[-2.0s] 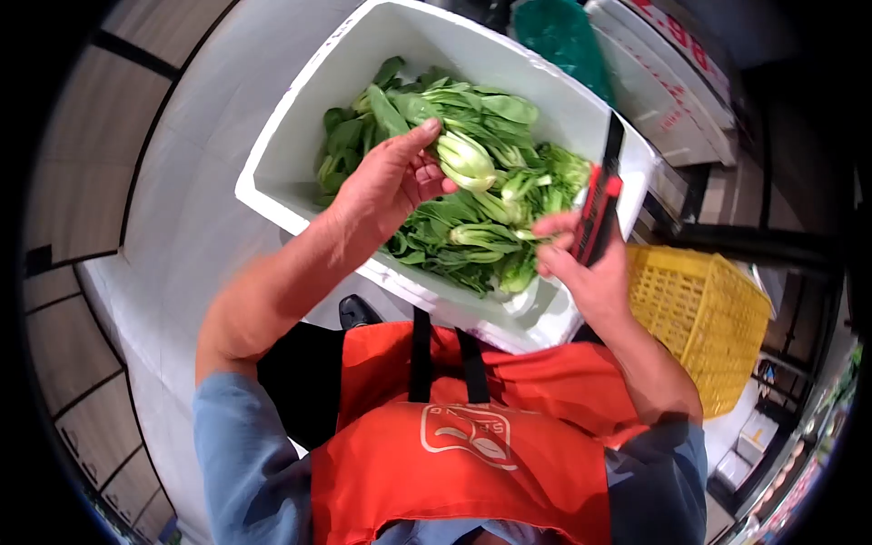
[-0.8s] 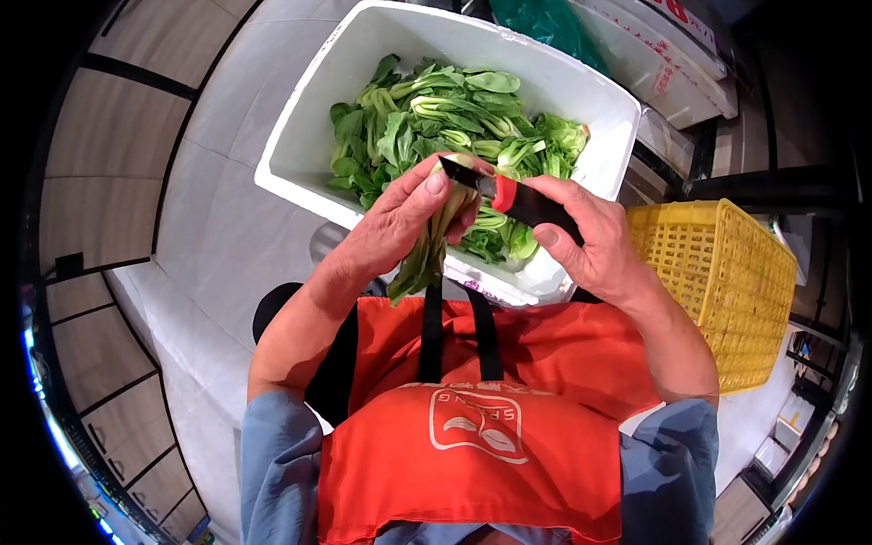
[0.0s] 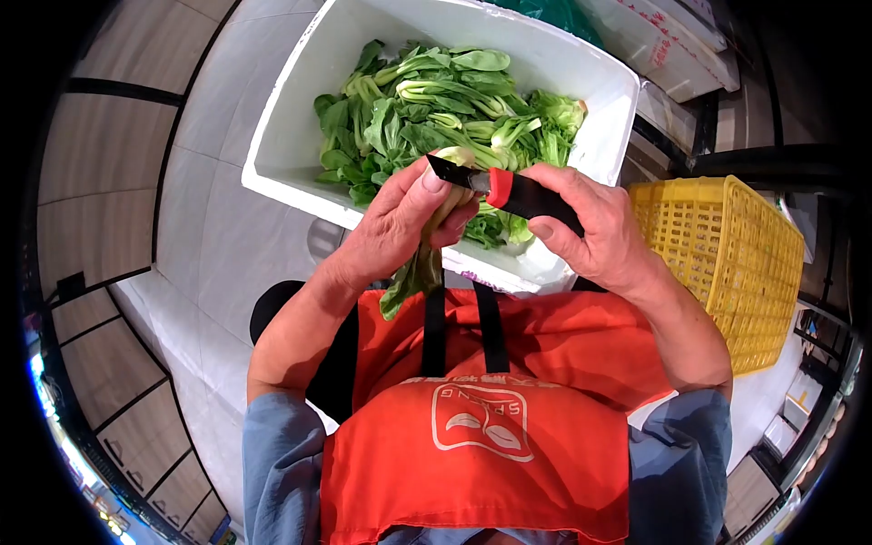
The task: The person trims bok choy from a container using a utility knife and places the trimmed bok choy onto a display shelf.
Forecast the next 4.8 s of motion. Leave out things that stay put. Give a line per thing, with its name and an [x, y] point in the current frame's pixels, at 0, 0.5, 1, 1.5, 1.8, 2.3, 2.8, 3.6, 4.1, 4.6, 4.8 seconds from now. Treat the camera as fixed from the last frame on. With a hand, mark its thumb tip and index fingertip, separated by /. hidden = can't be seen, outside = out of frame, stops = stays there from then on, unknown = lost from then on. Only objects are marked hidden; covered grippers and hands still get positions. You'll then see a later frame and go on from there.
red and black utility knife: [510, 191] [551, 157] [634, 138] [607, 155] [584, 119] [631, 156] [645, 140] [545, 198] [524, 189] stops
bok choy bunch: [436, 221] [450, 239] [487, 176] [459, 174] [449, 171] [511, 246] [532, 197] [439, 220] [432, 213] [443, 233] [444, 236]
left hand: [443, 169]/[480, 183] [447, 186]/[479, 206] [480, 181]/[487, 167] [485, 186]/[480, 184] [467, 187]/[470, 172] [509, 244]/[516, 243] [527, 215]/[537, 191] [483, 213]/[477, 189] [473, 206]/[467, 183] [482, 212]/[477, 203] [479, 215]/[479, 200]
right hand: [527, 226]/[532, 177] [558, 181]/[563, 179] [652, 148]/[618, 153] [600, 210]/[601, 181] [576, 164]/[582, 153] [616, 195]/[625, 188] [627, 178]/[633, 174] [546, 243]/[560, 208] [534, 228]/[545, 196] [528, 228]/[543, 195] [527, 225]/[544, 204]

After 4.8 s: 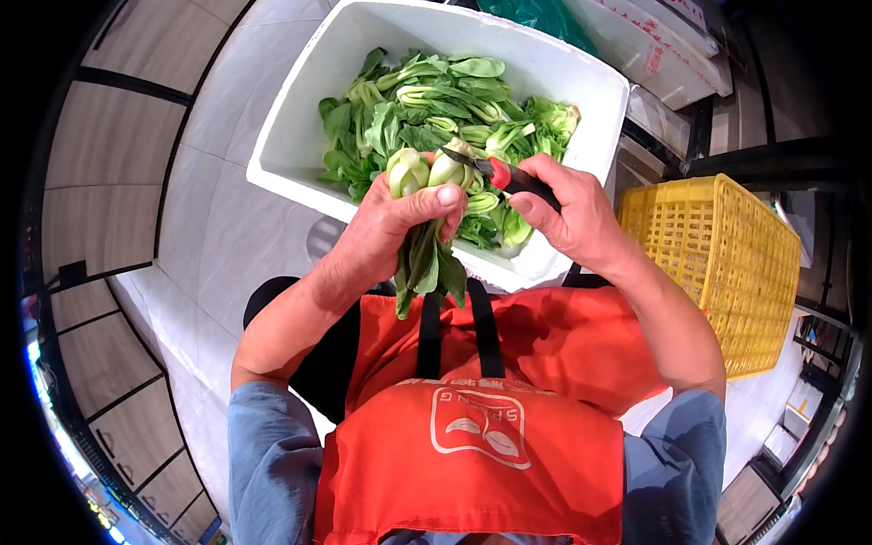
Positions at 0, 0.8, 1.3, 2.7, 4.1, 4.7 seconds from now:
red and black utility knife: [507, 177] [518, 129] [414, 80] [475, 157] [493, 177] [493, 196]
bok choy bunch: [429, 211] [430, 229] [324, 165] [363, 163] [370, 165] [387, 177]
left hand: [459, 188]/[463, 182] [463, 264]/[472, 190] [344, 149]/[346, 139] [406, 182]/[380, 138] [402, 182]/[386, 144] [376, 139]/[392, 123]
right hand: [507, 203]/[526, 189] [493, 156]/[508, 150] [422, 92]/[423, 75] [458, 178]/[469, 149] [494, 184]/[507, 199] [479, 189]/[494, 179]

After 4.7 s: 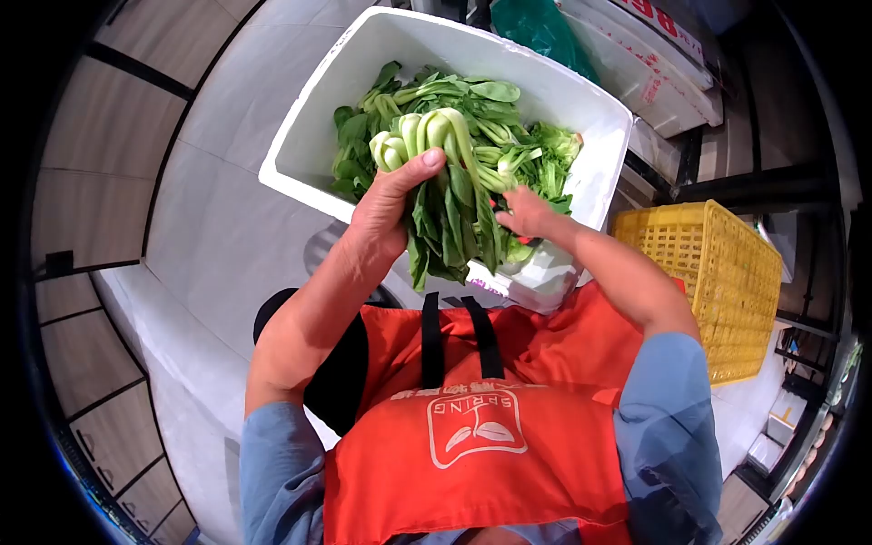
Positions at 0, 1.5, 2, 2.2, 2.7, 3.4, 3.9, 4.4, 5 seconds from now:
red and black utility knife: [501, 215] [506, 213] [506, 213] [506, 213] [506, 213] [506, 213] [500, 205] [553, 189] [650, 221]
bok choy bunch: [439, 191] [572, 140] hidden hidden hidden hidden hidden hidden hidden
left hand: [438, 153]/[442, 140] [502, 212]/[439, 88] [466, 172]/[444, 117] [444, 158]/[428, 118] [440, 183]/[426, 137] [426, 229]/[418, 196] [415, 237]/[407, 209] [437, 224]/[433, 203] [516, 172]/[510, 154]
right hand: [493, 207]/[505, 199] [652, 198]/[626, 136] unknown

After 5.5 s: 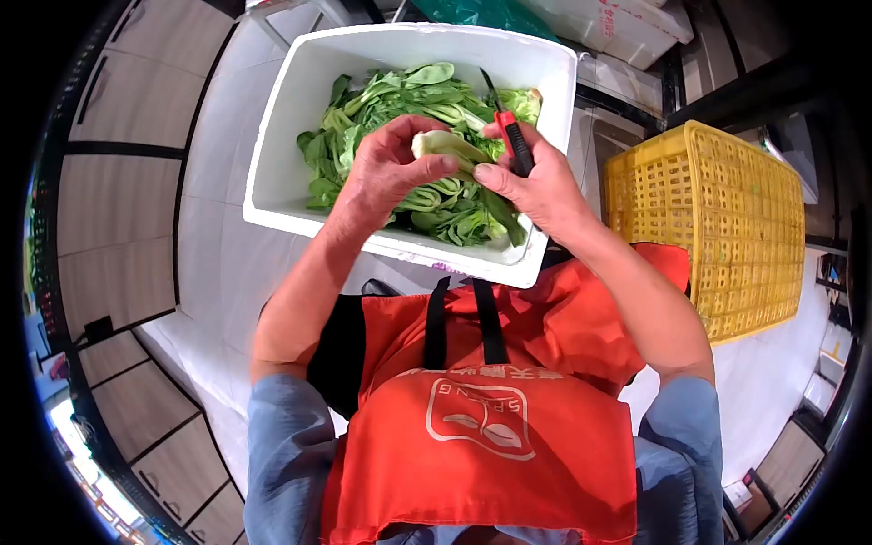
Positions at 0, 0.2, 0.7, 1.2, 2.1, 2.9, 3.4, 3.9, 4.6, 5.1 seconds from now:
red and black utility knife: [511, 132] [475, 155] [462, 174] [488, 179] [547, 178] [506, 126] [497, 121] [467, 135] [456, 185] [479, 157]
bok choy bunch: [466, 161] [434, 164] [409, 202] [430, 201] [332, 111] [370, 133] [392, 225] [397, 189] [391, 196] [379, 195]
left hand: [452, 160]/[448, 132] [441, 157]/[448, 139] [441, 175]/[444, 177] [469, 189]/[464, 176] [354, 102]/[345, 102] [364, 78]/[377, 88] [419, 179]/[428, 194] [425, 187]/[413, 159] [414, 190]/[415, 167] [398, 200]/[395, 171]
right hand: [476, 168]/[490, 141] [444, 181]/[447, 167] [454, 194]/[470, 172] [480, 198]/[496, 179] [544, 156]/[527, 185] [462, 160]/[484, 140] [462, 140]/[479, 148] [444, 157]/[464, 178] [441, 206]/[457, 181] [463, 171]/[481, 173]

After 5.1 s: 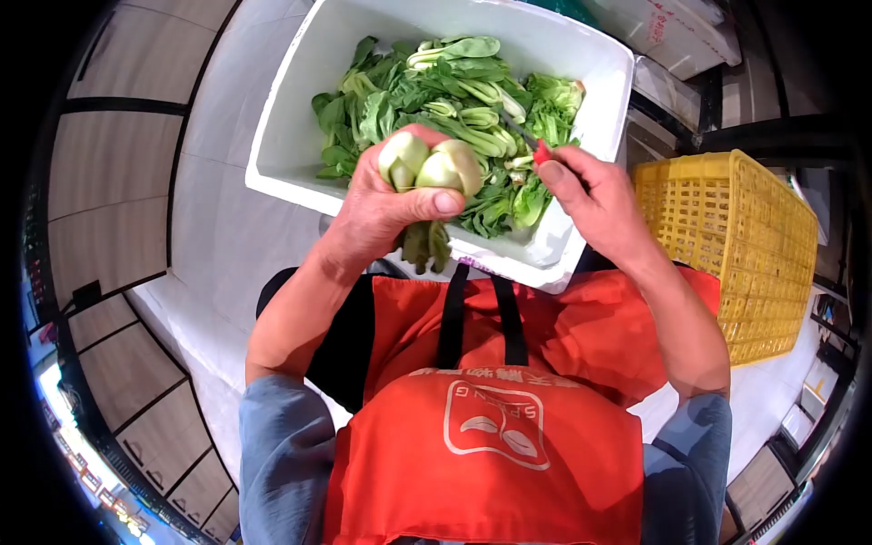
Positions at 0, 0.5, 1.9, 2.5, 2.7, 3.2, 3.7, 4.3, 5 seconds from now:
red and black utility knife: [545, 155] [520, 203] [600, 136] [597, 137] [596, 141] [507, 156] [554, 174] [521, 143] [496, 152]
bok choy bunch: [428, 184] [443, 205] [379, 65] [421, 61] [420, 57] [391, 161] [374, 184] [445, 203] [429, 211]
left hand: [462, 199]/[455, 159] [461, 193]/[468, 156] [401, 56]/[384, 42] [429, 58]/[431, 33] [427, 59]/[423, 37] [412, 115]/[415, 111] [442, 204]/[411, 147] [469, 222]/[452, 142] [457, 247]/[460, 159]
right hand: [536, 172]/[543, 174] [518, 237]/[530, 199] [615, 114]/[574, 153] [601, 126]/[573, 157] [595, 126]/[572, 158] [509, 193]/[519, 133] [504, 229]/[491, 155] [478, 208]/[468, 140] [457, 199]/[455, 144]

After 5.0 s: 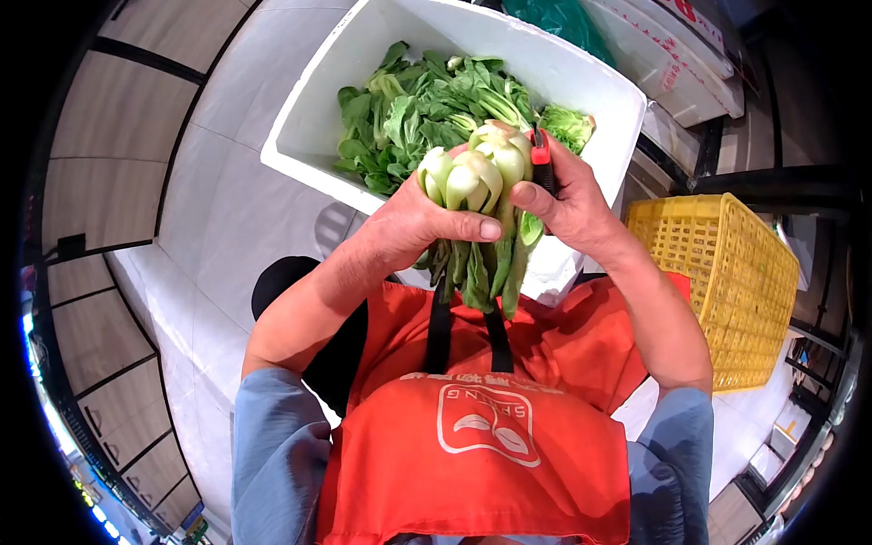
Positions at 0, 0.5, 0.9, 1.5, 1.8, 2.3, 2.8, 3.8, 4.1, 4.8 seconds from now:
red and black utility knife: [542, 161] [531, 164] [525, 168] [531, 158] [534, 174] [548, 199] [574, 175] [550, 221] [548, 204] [548, 225]
bok choy bunch: [477, 202] [462, 168] [469, 165] [471, 166] [469, 180] [479, 201] [478, 204] [461, 224] [460, 257] [461, 215]
left hand: [505, 234]/[508, 162] [485, 194]/[463, 140] [483, 182]/[469, 115] [474, 189]/[466, 124] [488, 204]/[477, 154] [502, 226]/[494, 184] [492, 228]/[493, 191] [455, 244]/[485, 196] [439, 291]/[492, 224] [457, 242]/[485, 189]
right hand: [509, 193]/[503, 149] [521, 191]/[528, 146] [516, 196]/[529, 155] [526, 170]/[529, 165] [531, 186]/[528, 180] [548, 211]/[539, 199] [575, 191]/[559, 191] [554, 250]/[539, 200] [547, 221]/[540, 195] [549, 258]/[539, 202]

